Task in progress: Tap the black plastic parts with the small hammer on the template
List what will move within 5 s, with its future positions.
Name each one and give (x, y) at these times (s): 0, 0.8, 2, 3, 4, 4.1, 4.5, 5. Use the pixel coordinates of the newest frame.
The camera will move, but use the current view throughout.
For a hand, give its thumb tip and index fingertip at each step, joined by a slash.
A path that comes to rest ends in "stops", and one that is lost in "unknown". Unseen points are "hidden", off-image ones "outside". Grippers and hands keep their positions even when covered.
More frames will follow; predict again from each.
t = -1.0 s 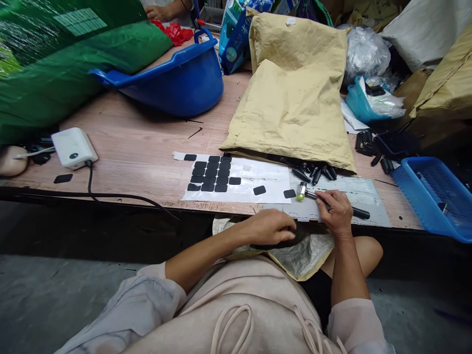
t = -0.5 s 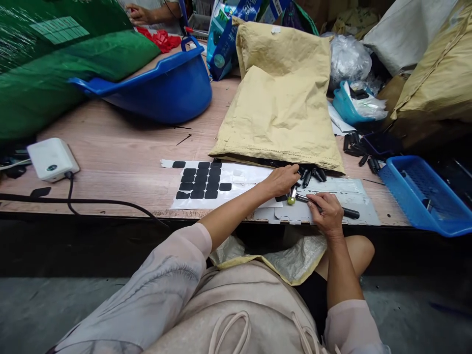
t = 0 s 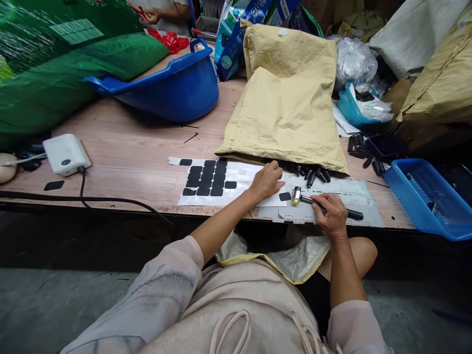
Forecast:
small hammer with yellow tip: (310, 202) (293, 193) (308, 197) (307, 197) (307, 198) (308, 197) (306, 196) (290, 195)
black plastic part: hidden (271, 184) (284, 205) hidden hidden hidden hidden hidden
black plastic part: hidden hidden hidden hidden (285, 178) (277, 182) (278, 185) (272, 186)
left hand: (280, 180)/(279, 181) (277, 190)/(274, 184) (284, 209)/(281, 206) unknown
right hand: (314, 201)/(309, 197) (298, 197)/(290, 186) (312, 199)/(307, 193) (310, 202)/(306, 195) (310, 199)/(307, 193) (310, 198)/(307, 193) (307, 198)/(301, 190) (297, 199)/(287, 190)

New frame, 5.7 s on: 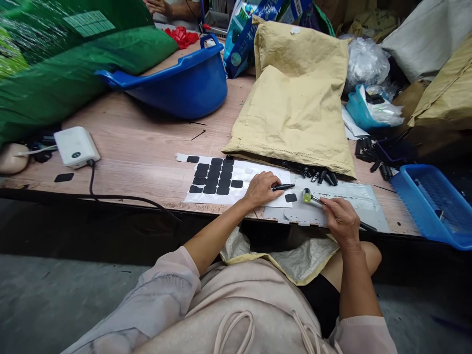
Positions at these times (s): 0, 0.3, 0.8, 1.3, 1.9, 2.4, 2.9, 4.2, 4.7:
small hammer with yellow tip: (320, 202) (319, 202) (318, 201) (318, 202) (318, 203) (321, 200) (302, 199) (317, 195) (315, 195)
left hand: (281, 190)/(279, 187) (285, 200)/(284, 196) (274, 246)/(276, 242) (330, 178)/(322, 174) (320, 180)/(320, 176) (279, 193)/(279, 188) stops
right hand: (324, 204)/(318, 197) (322, 202)/(317, 197) (322, 202)/(318, 197) (321, 202)/(317, 197) (321, 202)/(317, 197) (324, 201)/(320, 196) (306, 203)/(297, 193) (321, 198)/(315, 186) (317, 199)/(310, 188)

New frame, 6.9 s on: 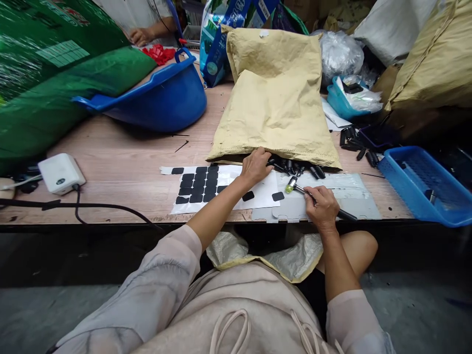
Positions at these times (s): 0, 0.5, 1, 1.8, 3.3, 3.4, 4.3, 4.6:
small hammer with yellow tip: (305, 193) (305, 193) (298, 191) (287, 192) (306, 191) stops
black plastic part: hidden hidden hidden hidden hidden hidden (274, 178) (272, 188)
left hand: (270, 166)/(271, 159) (264, 186)/(266, 181) (268, 189)/(268, 185) (268, 189)/(269, 185) (274, 240)/(277, 236) (277, 208)/(279, 203) (269, 183)/(272, 178) (270, 192)/(271, 188)
right hand: (308, 193)/(303, 189) (308, 193)/(304, 189) (301, 194)/(295, 186) (291, 195)/(283, 187) (311, 192)/(307, 187) stops

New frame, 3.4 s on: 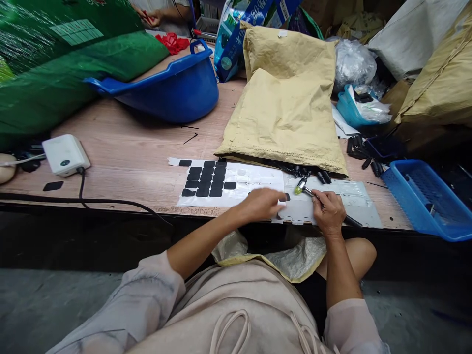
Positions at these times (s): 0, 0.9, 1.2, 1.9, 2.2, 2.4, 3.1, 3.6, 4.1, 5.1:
small hammer with yellow tip: (311, 195) (311, 194) (312, 195) (286, 196) (295, 193) (298, 194) (313, 194) stops
black plastic part: hidden (280, 179) (277, 189) (272, 187) (278, 188) (279, 188) (287, 249) hidden hidden hidden
left hand: (282, 209)/(284, 204) (275, 183)/(279, 179) (275, 192)/(276, 189) (277, 193)/(274, 190) (277, 193)/(276, 188) (276, 193)/(276, 189) (280, 248)/(283, 244) (290, 247)/(293, 241) (328, 172)/(327, 177) (278, 190)/(277, 184)
right hand: (315, 197)/(312, 191) (315, 196)/(312, 191) (316, 196)/(312, 191) (293, 199)/(283, 191) (299, 198)/(290, 189) (302, 197)/(296, 189) (317, 196)/(314, 191) (313, 200)/(311, 196) (313, 200)/(311, 197) (314, 198)/(311, 193)

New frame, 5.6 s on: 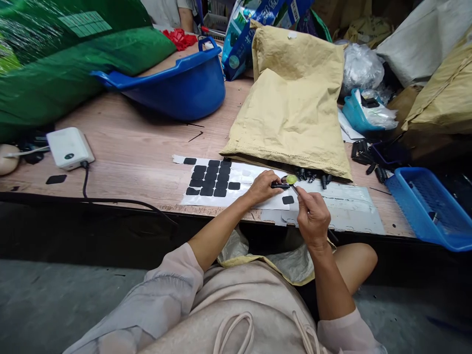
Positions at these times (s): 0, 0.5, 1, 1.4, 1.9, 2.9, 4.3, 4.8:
small hammer with yellow tip: (299, 194) (301, 195) (313, 198) (314, 198) (314, 198) (312, 198) (307, 197) (319, 199)
black plastic part: (280, 185) (280, 186) (280, 185) (293, 254) hidden hidden hidden hidden
left hand: (282, 190)/(280, 187) (281, 189)/(280, 187) (281, 189)/(280, 186) (291, 255)/(291, 250) (285, 230)/(283, 228) (278, 195)/(280, 189) (279, 194)/(281, 191) (282, 195)/(281, 192)
right hand: (302, 198)/(294, 187) (305, 199)/(298, 189) (317, 200)/(314, 195) (316, 200)/(314, 195) (316, 200)/(314, 195) (316, 200)/(313, 195) (310, 201)/(304, 192) (321, 201)/(319, 196)

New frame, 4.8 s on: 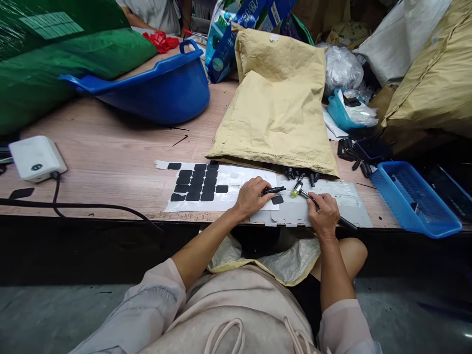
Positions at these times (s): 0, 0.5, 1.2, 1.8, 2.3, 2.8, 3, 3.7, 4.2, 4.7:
small hammer with yellow tip: (308, 197) (306, 196) (306, 200) (307, 200) (306, 197) (296, 194) (289, 196) (305, 200) stops
black plastic part: hidden hidden hidden hidden (274, 188) (274, 187) (270, 187) (272, 188) (281, 246) hidden
black plastic part: hidden hidden (312, 174) (321, 180) stops
left hand: (271, 195)/(270, 193) (257, 247)/(261, 240) (314, 175)/(308, 173) (306, 182)/(308, 178) (274, 193)/(275, 188) (274, 191)/(276, 188) (273, 191)/(276, 188) (272, 191)/(272, 189) (280, 249)/(281, 246) (280, 252)/(280, 247)
right hand: (310, 198)/(307, 193) (309, 198)/(307, 194) (308, 200)/(305, 195) (308, 200)/(306, 196) (308, 197)/(306, 195) (295, 196)/(290, 187) (292, 196)/(285, 188) (306, 199)/(303, 193) stops

